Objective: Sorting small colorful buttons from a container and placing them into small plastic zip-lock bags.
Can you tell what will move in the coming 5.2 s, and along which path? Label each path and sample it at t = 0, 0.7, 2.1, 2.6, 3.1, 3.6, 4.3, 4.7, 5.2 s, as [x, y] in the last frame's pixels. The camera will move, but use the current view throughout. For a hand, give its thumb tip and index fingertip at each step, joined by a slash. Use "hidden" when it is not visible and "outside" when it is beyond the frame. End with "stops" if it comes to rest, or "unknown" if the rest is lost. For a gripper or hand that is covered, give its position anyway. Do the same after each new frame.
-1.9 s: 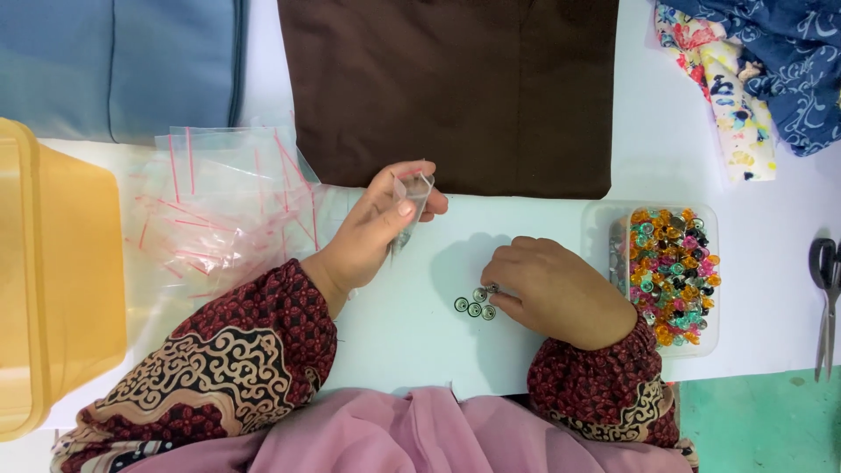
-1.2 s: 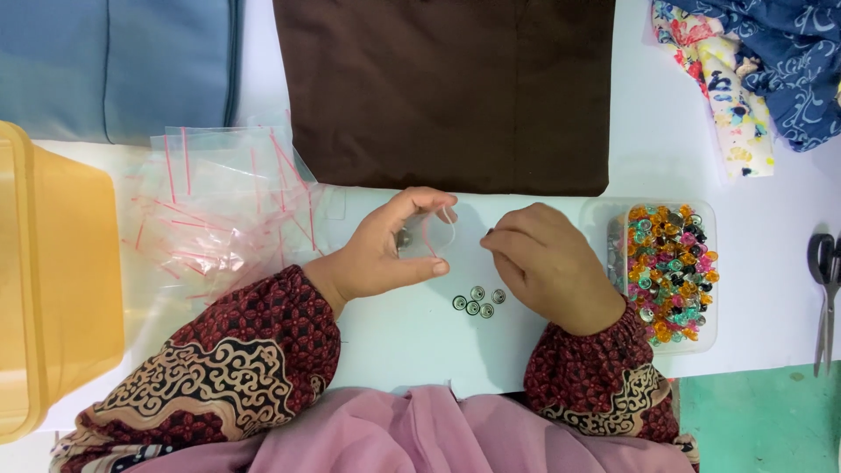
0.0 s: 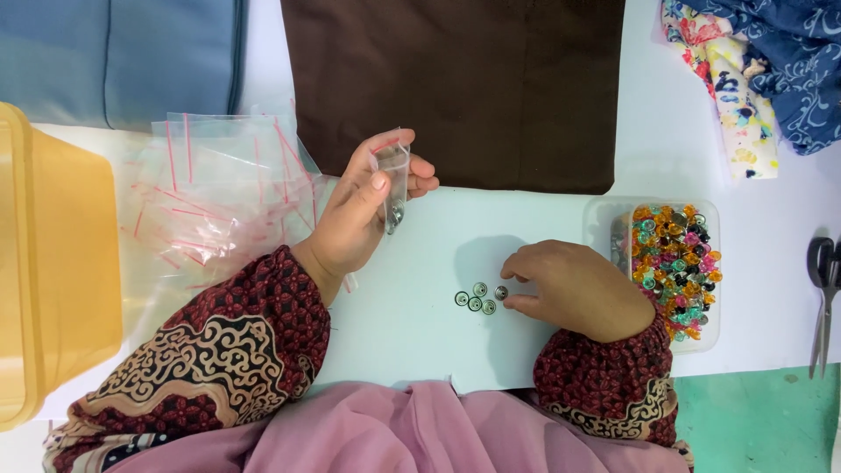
small clear zip-lock bag: [392, 188] [424, 219] [428, 218] [433, 232] [450, 255] [403, 187] [434, 229] [456, 265] [432, 216]
round silver button: [489, 306] [489, 306] [489, 306] [489, 306] [489, 306] [487, 305] [518, 251] hidden hidden
left hand: [383, 171]/[408, 135] [451, 256]/[451, 184] [454, 251]/[450, 179] [455, 262]/[456, 198] [461, 283]/[475, 226] [413, 206]/[416, 145] [454, 269]/[460, 198] [465, 295]/[484, 236] [450, 256]/[452, 183]
right hand: [512, 295]/[513, 281] [497, 283]/[496, 282] [479, 298]/[483, 297] [487, 264]/[479, 269] [493, 267]/[482, 268] [487, 307]/[485, 296] [524, 254]/[513, 262] [491, 271]/[486, 281] [477, 299]/[474, 293]

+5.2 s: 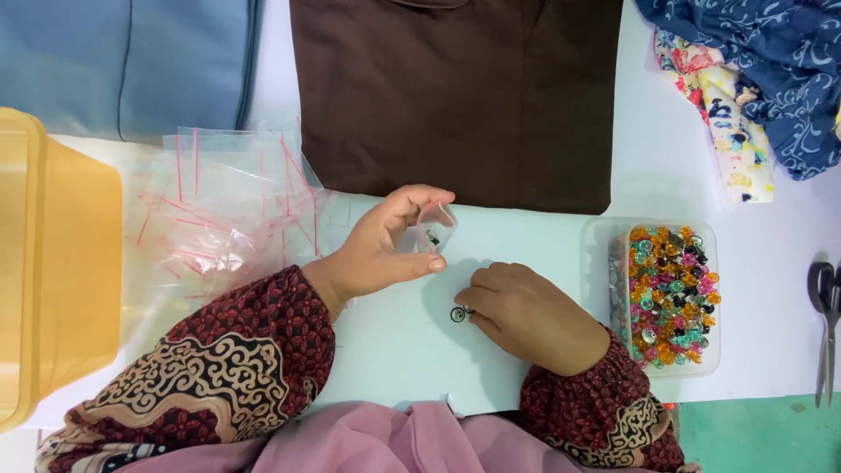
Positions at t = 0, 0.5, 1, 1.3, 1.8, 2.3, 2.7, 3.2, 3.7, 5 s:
small clear zip-lock bag: [430, 230] [430, 243] [436, 253] [423, 220] [428, 238] [447, 275] [451, 276] [449, 247] [458, 231] [467, 220]
round silver button: [468, 310] [480, 272] hidden hidden hidden hidden hidden hidden hidden hidden
round silver button: [457, 314] [457, 314] [457, 314] [454, 315] [470, 303] [491, 288] hidden hidden hidden hidden
left hand: [446, 269]/[449, 199] [452, 284]/[456, 214] [458, 295]/[466, 225] [439, 255]/[439, 189] [451, 274]/[448, 208] [456, 299]/[473, 245] [454, 295]/[466, 244] [445, 260]/[447, 237] [442, 243]/[438, 237] [445, 259]/[446, 224]
right hand: [473, 313]/[471, 307] [484, 276]/[479, 281] [485, 296]/[478, 292] [449, 323]/[452, 310] [462, 312]/[462, 313] [478, 290]/[486, 296] [447, 294]/[476, 260] [482, 246]/[489, 227] [451, 260]/[453, 243] [460, 263]/[475, 218]

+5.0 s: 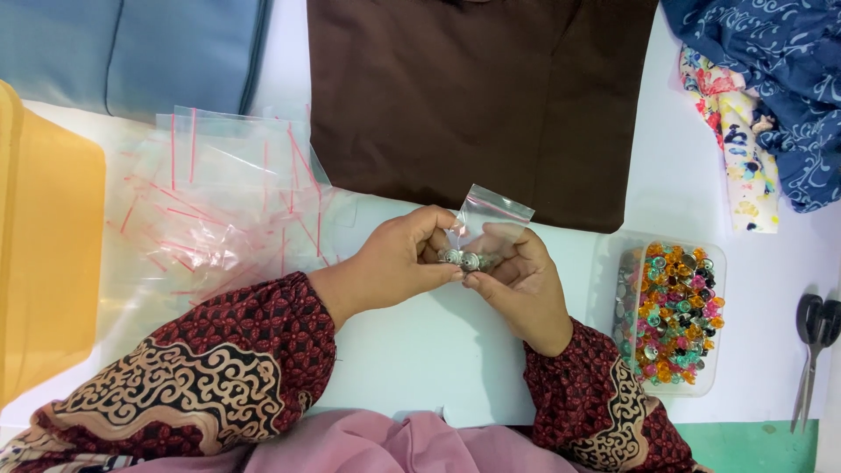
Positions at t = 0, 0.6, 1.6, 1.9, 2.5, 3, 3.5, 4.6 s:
small clear zip-lock bag: [482, 233] [481, 237] [480, 245] [471, 252] [467, 266] [463, 270] [458, 277] [453, 271]
left hand: [455, 272]/[459, 235] [457, 268]/[460, 244] [460, 280]/[465, 239] [454, 256]/[456, 245] [449, 260]/[462, 239] [454, 255]/[459, 253] [454, 259]/[466, 252] [441, 245]/[459, 248]
right hand: [471, 278]/[490, 231] [481, 264]/[492, 234] [469, 279]/[488, 228] [462, 288]/[479, 238] [481, 254]/[479, 244] [480, 259]/[475, 253] [478, 257]/[473, 254] [489, 253]/[486, 251]

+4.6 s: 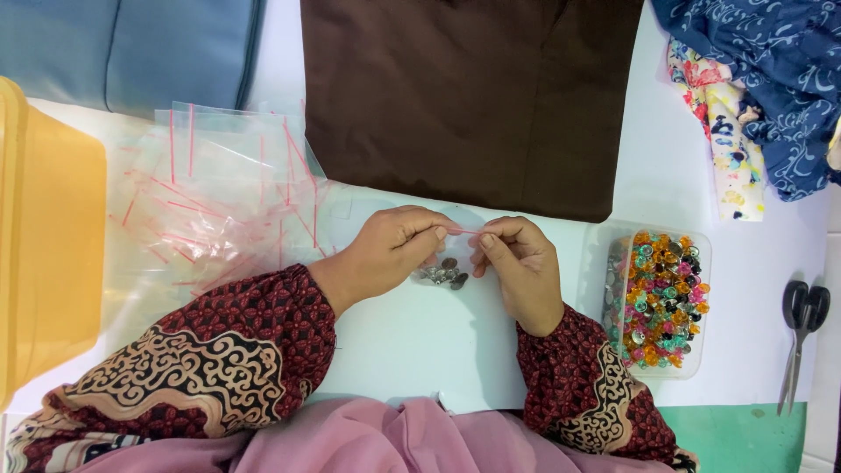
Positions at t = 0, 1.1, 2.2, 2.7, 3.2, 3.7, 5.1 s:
small clear zip-lock bag: [449, 254] [448, 247] [439, 277] [438, 269] [436, 276] stops
left hand: [437, 228]/[456, 231] [436, 242]/[443, 194] [416, 325]/[419, 303] [437, 302]/[430, 298] [425, 297]/[423, 282] [419, 312]/[427, 277] [416, 316]/[420, 275]
right hand: [485, 236]/[482, 234] [472, 246]/[478, 230] [447, 318]/[451, 305] [458, 299]/[460, 296] [450, 291]/[453, 274] [442, 308]/[447, 266] [464, 290]/[445, 275]

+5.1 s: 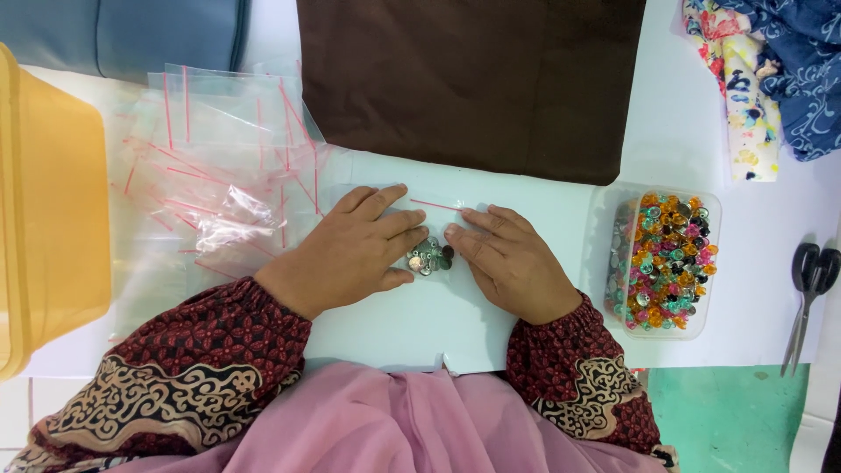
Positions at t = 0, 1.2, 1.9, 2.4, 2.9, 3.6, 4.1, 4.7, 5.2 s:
small clear zip-lock bag: [432, 236] [436, 244] [88, 227] outside outside outside outside outside hidden
left hand: [415, 277]/[419, 236] [402, 236]/[402, 230] outside outside outside outside outside/[263, 458] [442, 449]/[456, 419] [615, 305]/[638, 302]
right hand: [463, 250]/[444, 234] [440, 241]/[438, 241] outside outside outside outside unknown

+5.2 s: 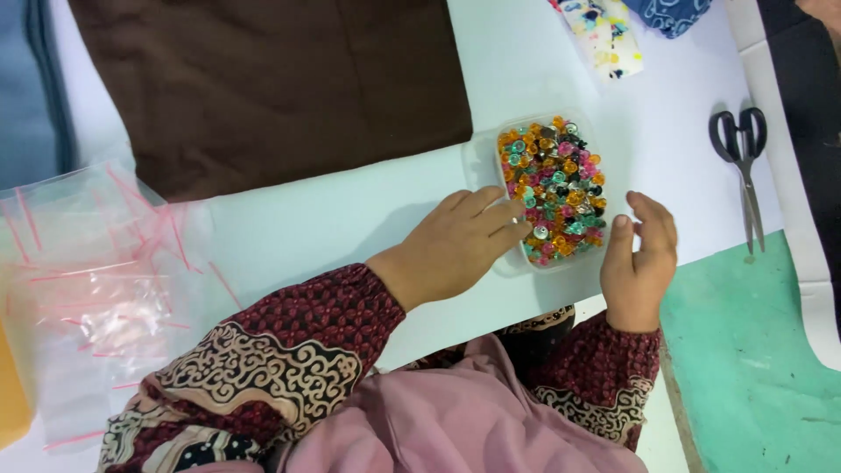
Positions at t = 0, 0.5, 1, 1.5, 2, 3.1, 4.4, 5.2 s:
translucent orange button: hidden hidden hidden [429, 244] [383, 276] hidden [379, 278] [379, 278]
left hand: [501, 242]/[522, 230] [522, 209]/[521, 201] [519, 184]/[516, 179] [425, 247]/[424, 240] [376, 284]/[375, 269] [523, 165]/[519, 160] [388, 236]/[389, 222] [404, 212]/[407, 204]
right hand: [625, 218]/[628, 199] [624, 206]/[629, 189] [545, 182]/[532, 177] [446, 242]/[443, 243] [388, 276]/[390, 275] [546, 178]/[544, 165] [473, 204]/[472, 203] [518, 170]/[521, 163]

